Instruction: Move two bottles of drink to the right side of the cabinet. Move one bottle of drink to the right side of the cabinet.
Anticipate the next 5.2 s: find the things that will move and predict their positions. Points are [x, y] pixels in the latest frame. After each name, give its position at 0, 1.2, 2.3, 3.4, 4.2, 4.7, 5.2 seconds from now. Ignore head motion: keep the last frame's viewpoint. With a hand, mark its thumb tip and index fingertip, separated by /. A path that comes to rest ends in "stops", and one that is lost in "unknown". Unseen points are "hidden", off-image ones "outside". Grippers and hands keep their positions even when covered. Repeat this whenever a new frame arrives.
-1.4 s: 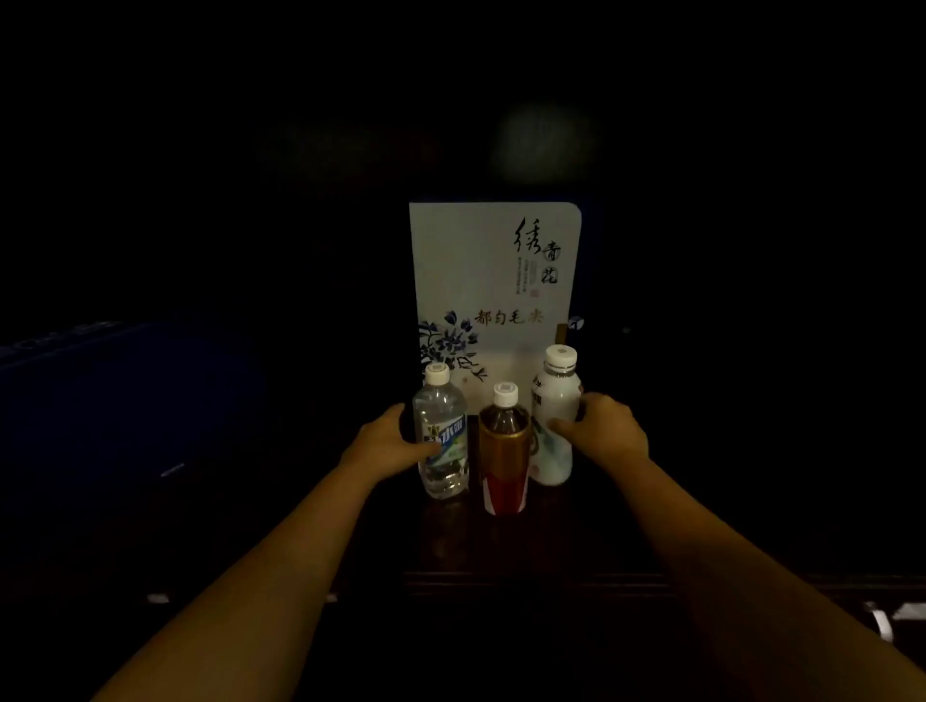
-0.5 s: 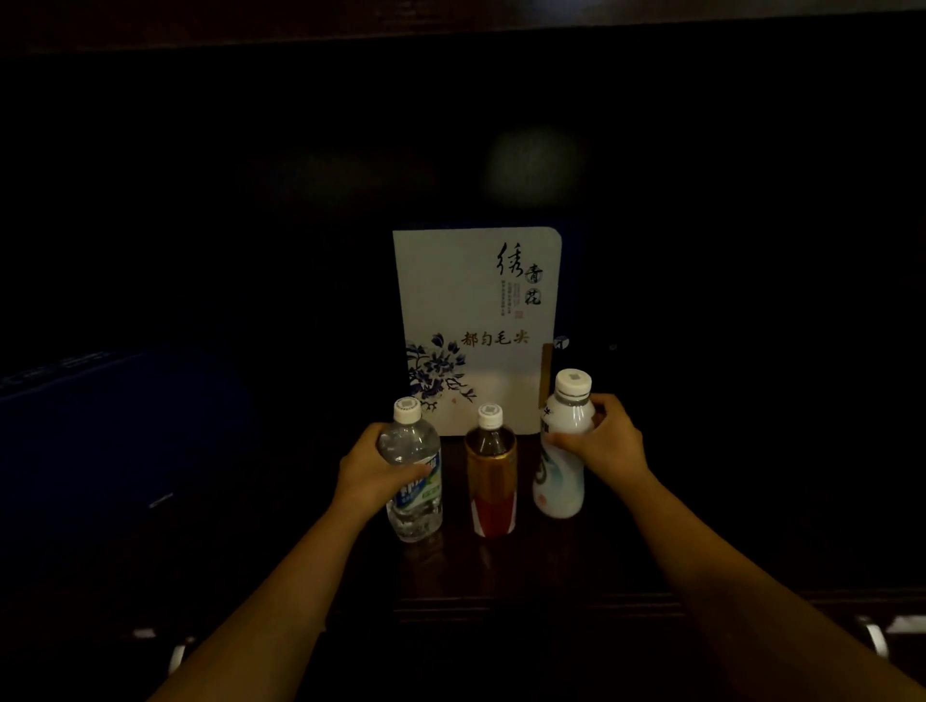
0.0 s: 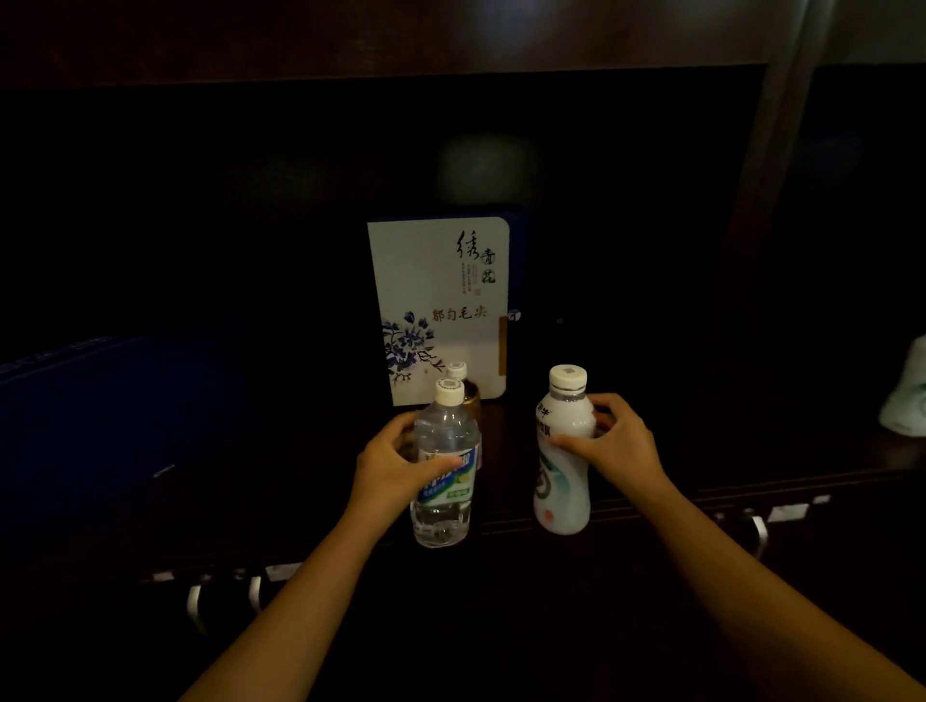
clear water bottle with blue-green label: [446, 468] [803, 406] [818, 399] stops
white drink bottle with teal label: [564, 453] [897, 405] [884, 386] stops
amber tea bottle with red label: [469, 397] [469, 397] [469, 397] [469, 397] [469, 397] [469, 397] [460, 419]
left hand: [460, 462]/[435, 418] [846, 394]/[803, 359] [851, 391]/[829, 361] [840, 412]/[774, 377] [621, 492]/[570, 451] [479, 449]/[441, 419] [461, 434]/[442, 390]
right hand: [548, 442]/[578, 401] [899, 391]/outside [886, 376]/[906, 347] [895, 403]/[913, 369] [679, 485]/[669, 445] [526, 444]/[527, 405] [472, 451]/[473, 408]

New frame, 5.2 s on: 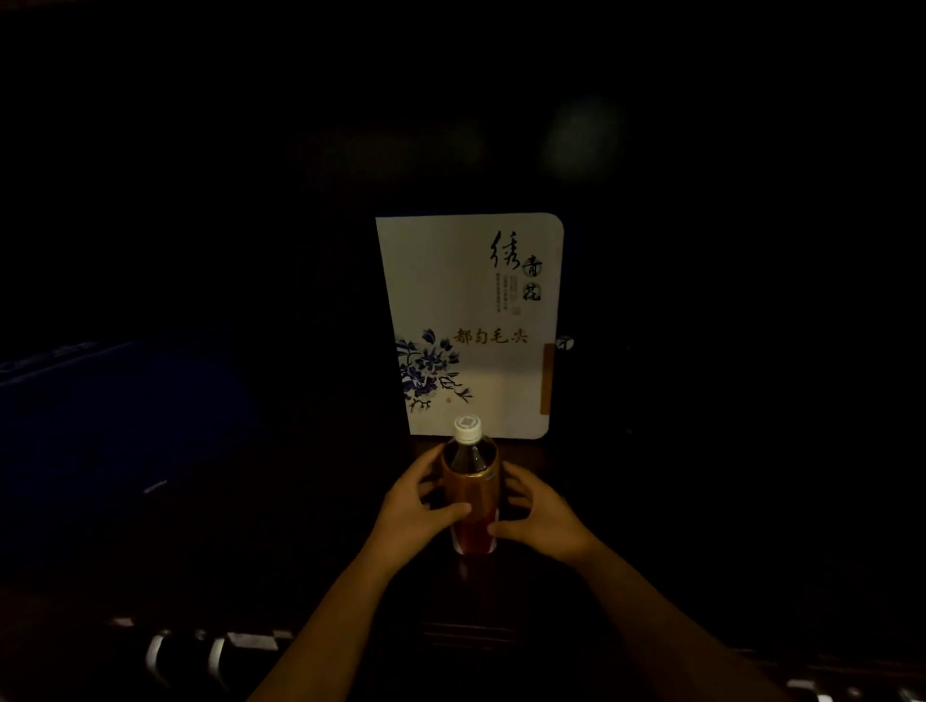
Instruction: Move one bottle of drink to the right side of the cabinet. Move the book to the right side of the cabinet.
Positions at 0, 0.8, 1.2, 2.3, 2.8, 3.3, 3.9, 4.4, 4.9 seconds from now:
amber tea bottle with red label: [472, 488] [623, 587] outside outside outside stops
white book-like box with blue flowers: [475, 327] [475, 327] [475, 327] [475, 327] [475, 327] [475, 327] [475, 327] [474, 338] [480, 349]
left hand: [469, 512]/[451, 447] [617, 609]/[613, 528] outside outside outside [751, 662]/[692, 585] [431, 411]/[390, 362] [431, 331]/[385, 288] [420, 319]/[391, 291]
right hand: [484, 533]/[495, 467] [629, 649]/[630, 565] outside outside outside outside/[804, 624] [575, 432]/[610, 367] [538, 324]/[581, 273] [555, 312]/[595, 290]

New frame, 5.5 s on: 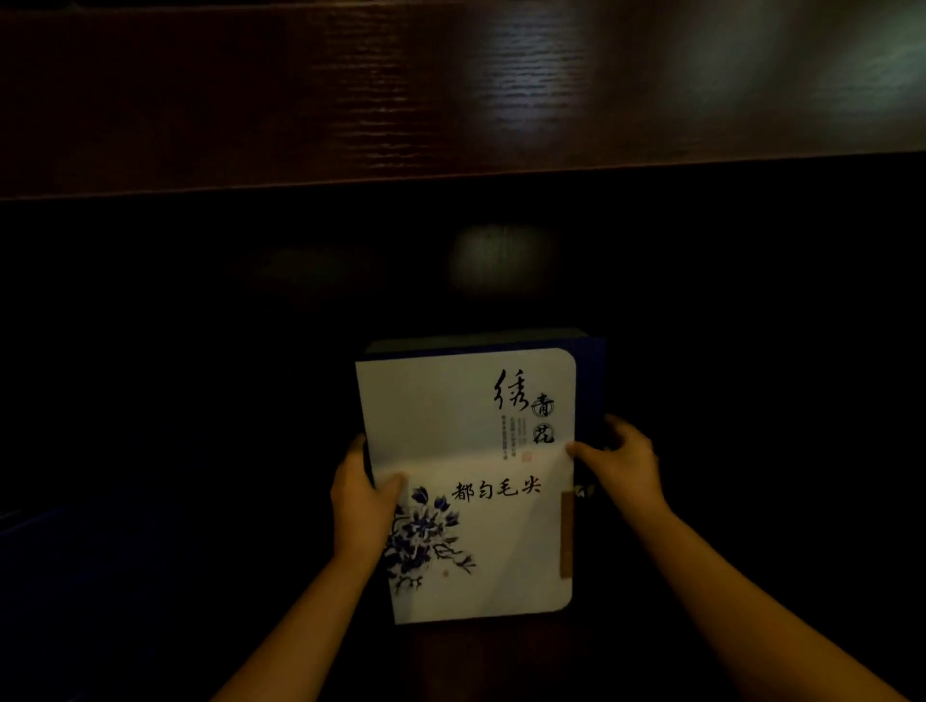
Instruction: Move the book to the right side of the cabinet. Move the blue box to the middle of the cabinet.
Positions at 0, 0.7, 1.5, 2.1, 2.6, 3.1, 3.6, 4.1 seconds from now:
white book-like box with blue flowers: [475, 485] [485, 532] [507, 548] [502, 539] stops
dark blue gift box: [58, 593] [58, 593] [58, 593] [58, 593] [58, 593] [31, 632] [35, 636] [92, 629]
left hand: [403, 476]/[375, 436] [390, 529]/[353, 477] [408, 559]/[357, 502] [298, 634]/[268, 570] outside outside outside outside
right hand: [567, 447]/[603, 415] [598, 488]/[628, 448] [630, 507]/[656, 464] [611, 551]/[696, 485] [137, 617]/[193, 528] [89, 486]/[175, 429] [108, 479]/[170, 452] [140, 503]/[224, 465]

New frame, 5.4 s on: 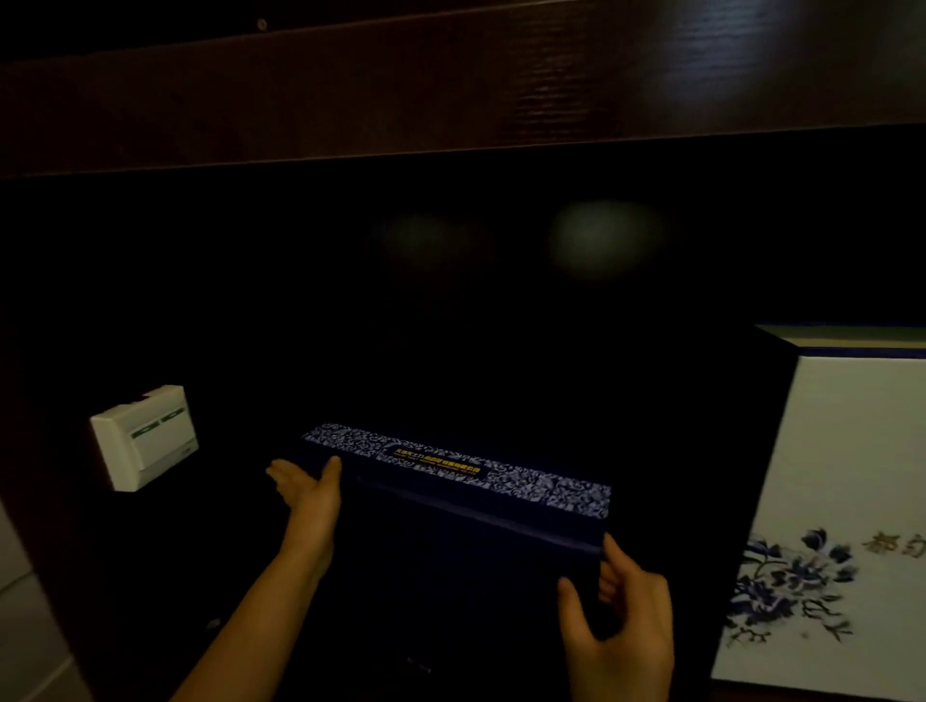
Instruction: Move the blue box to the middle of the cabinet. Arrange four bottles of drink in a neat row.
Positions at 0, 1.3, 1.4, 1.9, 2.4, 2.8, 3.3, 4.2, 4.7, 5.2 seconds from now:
dark blue gift box: [451, 557] [488, 559] [488, 559] [473, 564] [455, 549] [462, 558] [483, 554] [492, 557] [480, 540] [480, 540]
left hand: [356, 462]/[293, 459] [421, 534]/[437, 448] [424, 515]/[403, 437] [453, 602]/[347, 491] [394, 585]/[306, 496] [338, 565]/[318, 517] [343, 517]/[344, 493] [352, 537]/[336, 498] [419, 557]/[345, 516] outside
right hand: [543, 590]/[592, 535] outside/[483, 628] outside/[470, 621] [580, 464]/[610, 433] [554, 477]/[583, 440] [582, 513]/[631, 479] [623, 550]/[668, 519] [641, 556]/[669, 550] [679, 592]/[692, 549] outside

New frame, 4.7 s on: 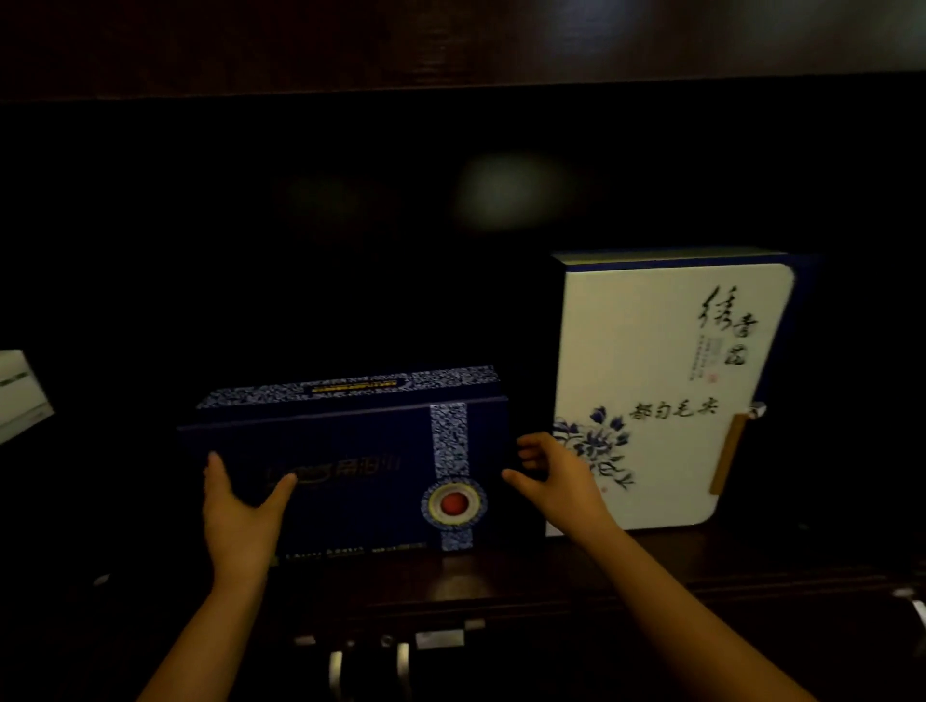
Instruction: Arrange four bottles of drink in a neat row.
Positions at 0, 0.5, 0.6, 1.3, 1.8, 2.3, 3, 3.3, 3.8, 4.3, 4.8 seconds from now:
left hand: [291, 477]/[216, 452] [728, 600]/[645, 511] [889, 641]/[778, 542] outside outside outside outside outside outside outside outside
right hand: [503, 468]/[519, 437] [874, 583]/[854, 509] outside outside outside outside outside outside outside outside outside

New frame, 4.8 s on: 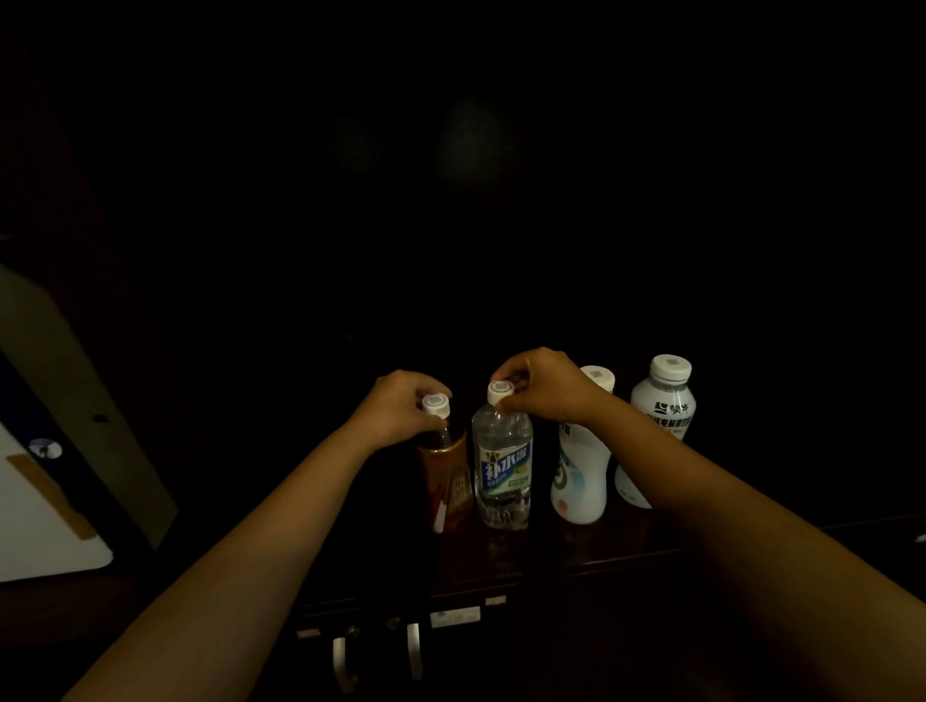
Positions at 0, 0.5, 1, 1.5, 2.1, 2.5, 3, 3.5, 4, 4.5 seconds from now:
white drink bottle with teal label: [583, 456] [583, 456] [583, 456] [585, 448] [573, 445] [562, 443] stops
white drink bottle with teal label: [660, 423] [660, 423] [660, 423] [660, 423] [660, 423] [660, 423] [660, 423] [660, 432] [643, 432] [615, 438]
left hand: [442, 422]/[446, 390] [451, 408]/[445, 392] [452, 404]/[447, 382] [500, 402]/[493, 370] [498, 397]/[495, 375] [496, 399]/[494, 376] [494, 394]/[489, 367] [449, 522]/[394, 471] [454, 532]/[405, 483] [455, 533]/[407, 482]
right hand: [499, 407]/[492, 382] [498, 405]/[491, 383] [503, 398]/[498, 365] [568, 390]/[585, 364] [566, 391]/[563, 364] [553, 390]/[546, 364] [584, 368]/[585, 330] [649, 378]/[655, 361] [633, 382]/[636, 362] [605, 385]/[610, 361]

